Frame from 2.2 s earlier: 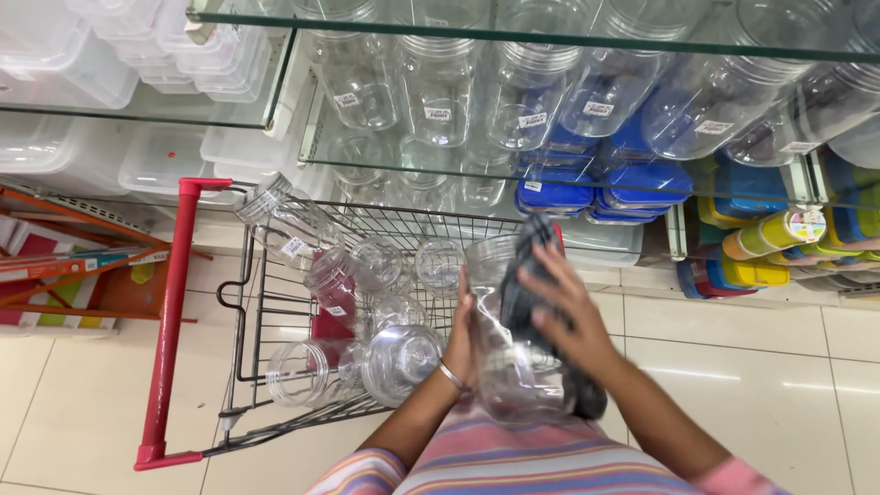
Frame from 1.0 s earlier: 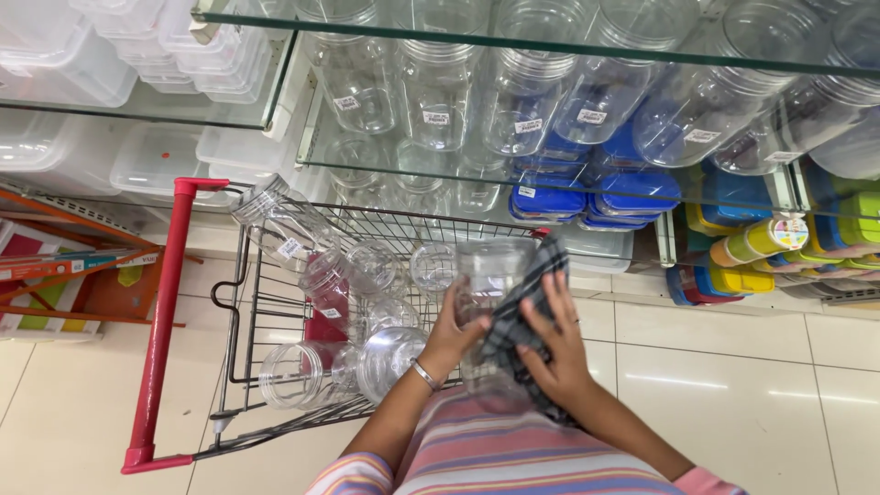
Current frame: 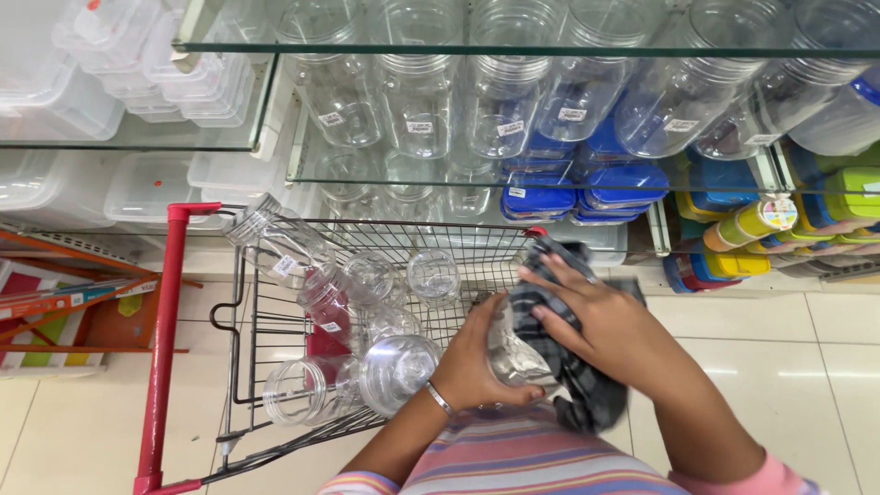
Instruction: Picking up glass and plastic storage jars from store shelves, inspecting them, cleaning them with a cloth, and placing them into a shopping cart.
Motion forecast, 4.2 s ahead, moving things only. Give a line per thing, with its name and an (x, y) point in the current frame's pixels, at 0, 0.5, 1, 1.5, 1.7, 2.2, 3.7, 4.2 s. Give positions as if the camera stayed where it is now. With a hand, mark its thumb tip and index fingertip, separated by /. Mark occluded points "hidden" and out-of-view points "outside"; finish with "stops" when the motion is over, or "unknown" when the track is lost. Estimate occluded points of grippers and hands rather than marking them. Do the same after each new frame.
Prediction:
dark checked cloth: (575, 337) (555, 304) (547, 290) stops
tall clear plastic jar: (523, 346) (492, 302) (501, 299) (508, 296) (506, 263) outside outside hidden
left hand: (535, 392)/(498, 293) (495, 336)/(455, 271) (497, 298)/(470, 268) (497, 288)/(477, 268) (489, 259)/(468, 228) (428, 50)/outside (447, 34)/outside (382, 321)/(366, 302)
right hand: (541, 311)/(536, 271) (573, 233)/(566, 237) (543, 286)/(560, 272) (551, 288)/(542, 281) (533, 297)/(535, 260) (446, 57)/outside (502, 7)/outside (439, 317)/(432, 297)

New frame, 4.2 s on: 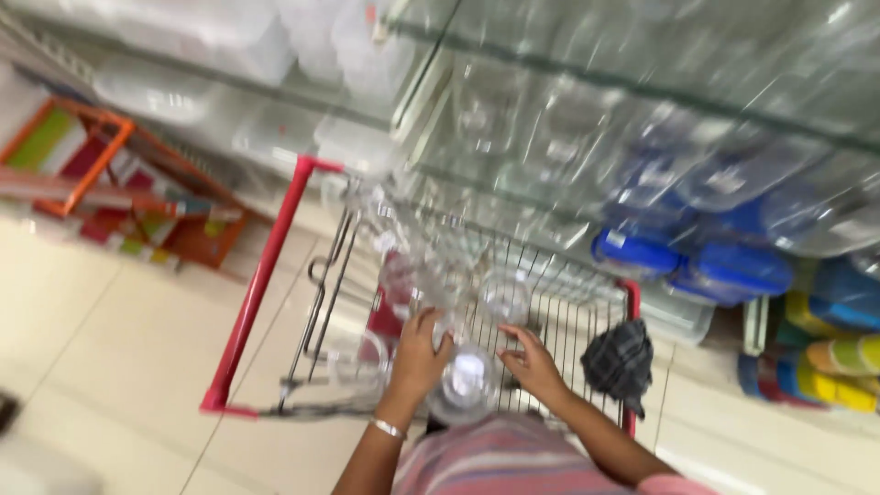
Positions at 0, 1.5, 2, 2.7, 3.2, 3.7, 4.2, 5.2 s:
dark checked cloth: (619, 363) (619, 363) (619, 363) (619, 363) (588, 366) (597, 389) (584, 354) (615, 361)
wide clear plastic jar: (463, 382) (530, 361) (527, 374) (523, 377) (535, 354) (531, 346) stops
left hand: (449, 334)/(439, 310) (546, 341)/(533, 298) (549, 380)/(532, 308) (529, 373)/(538, 315) (536, 329)/(512, 315) (528, 320)/(497, 308) (526, 339)/(494, 294) (520, 346)/(489, 293)
right hand: (500, 349)/(498, 326) (601, 369)/(621, 332) (570, 339)/(565, 309) (569, 337)/(559, 299) (611, 366)/(607, 381) (607, 404)/(600, 394) (596, 331)/(599, 297) (631, 325)/(625, 305)

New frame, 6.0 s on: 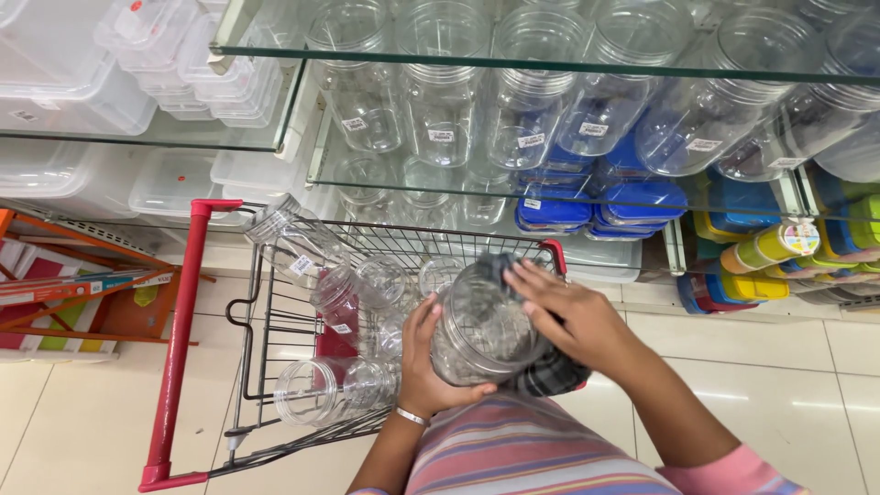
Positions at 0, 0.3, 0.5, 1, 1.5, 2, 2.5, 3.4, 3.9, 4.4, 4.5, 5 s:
dark checked cloth: (536, 337) (515, 297) (537, 329) (480, 362) (529, 352) (485, 365) (532, 337) (498, 337) (503, 356) (581, 299) (588, 304) (580, 322)
wide clear plastic jar: (484, 330) (482, 331) (474, 347) (445, 327) (468, 344) (445, 323) (470, 318) (424, 294) (436, 262) (514, 277) (530, 287) (534, 281)
left hand: (495, 387)/(436, 305) (496, 390)/(450, 297) (466, 369)/(438, 281) (415, 322)/(412, 307) (410, 318)/(434, 300) (420, 329)/(414, 299) (421, 318)/(421, 285) (390, 314)/(407, 306) (474, 313)/(369, 292) (522, 332)/(449, 284) (534, 335)/(466, 284) (537, 322)/(471, 277)
right hand: (524, 314)/(505, 281) (515, 357)/(484, 341) (512, 283)/(483, 274) (472, 373)/(446, 347) (534, 317)/(521, 308) (462, 397)/(434, 379) (519, 300)/(508, 268) (515, 296)/(486, 307) (514, 304)/(483, 317) (592, 290)/(584, 277) (594, 302)/(595, 287) (565, 326)/(582, 301)

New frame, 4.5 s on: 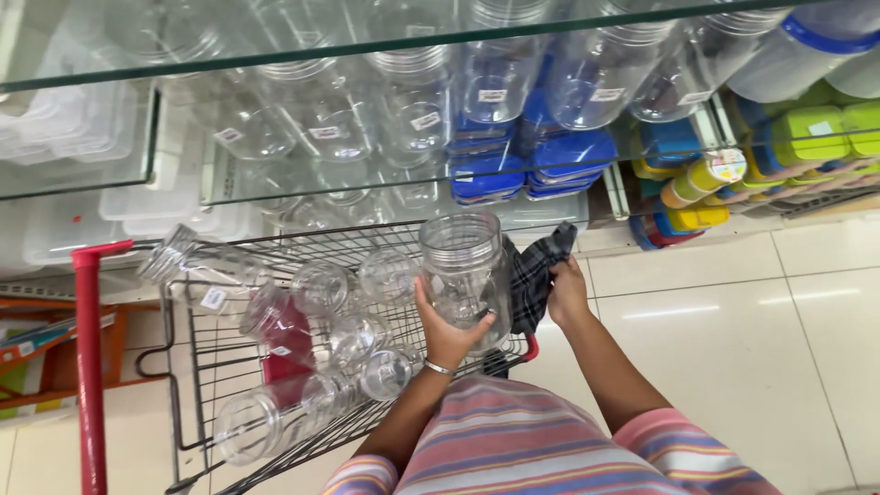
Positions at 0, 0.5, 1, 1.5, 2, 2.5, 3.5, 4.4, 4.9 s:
dark checked cloth: (536, 278) (517, 298) stops
wide clear plastic jar: (465, 279) (467, 273) (436, 190) outside outside outside outside outside hidden
left hand: (491, 317)/(413, 279) (492, 304)/(416, 271) (456, 275)/(334, 217) (368, 79)/outside outside outside outside (368, 8)/outside (358, 308)/(338, 280)
right hand: (553, 266)/(552, 251) (525, 299)/(538, 270) (460, 278)/(527, 170) (393, 109)/outside (369, 2)/outside outside outside outside (382, 310)/(369, 274)

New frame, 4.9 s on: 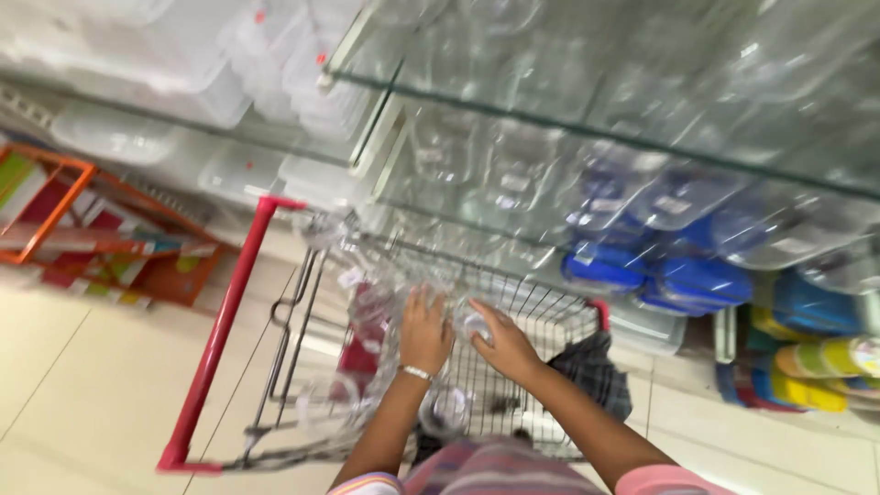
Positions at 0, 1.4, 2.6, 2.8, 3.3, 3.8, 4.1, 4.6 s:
dark checked cloth: (591, 378) (585, 370) (536, 387) (542, 398) (530, 381) (541, 387) (474, 394) (500, 393)
clear plastic jar with lid: (448, 407) (512, 368) (508, 376) (501, 389) (495, 372) (491, 388) (448, 376) (464, 386)
left hand: (448, 320)/(443, 287) (501, 414)/(492, 349) (484, 340)/(478, 324) (467, 345)/(483, 334) (496, 364)/(466, 328) (447, 345)/(461, 332) (397, 341)/(451, 348) (411, 343)/(441, 336)
right hand: (469, 331)/(471, 294) (546, 367)/(541, 380) (508, 399)/(497, 357) (557, 353)/(550, 340) (525, 360)/(544, 315) (544, 332)/(541, 320) (465, 447)/(444, 408) (504, 401)/(503, 360)

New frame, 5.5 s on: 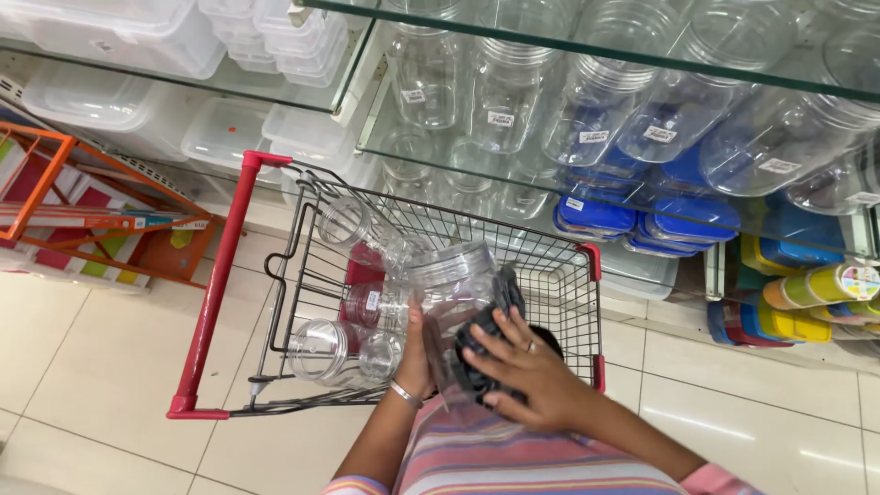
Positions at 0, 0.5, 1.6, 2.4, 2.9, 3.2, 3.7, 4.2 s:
dark checked cloth: (495, 337) (526, 346) (545, 281) (614, 317) (590, 308) (573, 332) (582, 312) (611, 319)
clear plastic jar with lid: (461, 327) (481, 325) (511, 312) (552, 321) (556, 331) (544, 331) (505, 318) (525, 287)
left hand: (409, 309)/(430, 280) (459, 308)/(452, 284) (525, 353)/(490, 281) (567, 342)/(528, 276) (573, 337)/(536, 283) (564, 331)/(525, 281) (514, 315)/(471, 274) (533, 293)/(480, 240)
right hand: (490, 394)/(472, 344) (537, 330)/(530, 318) (549, 316)/(549, 279) (659, 283)/(646, 285) (573, 339)/(572, 329) (571, 343)/(580, 321) (547, 331)/(548, 318) (529, 342)/(564, 277)

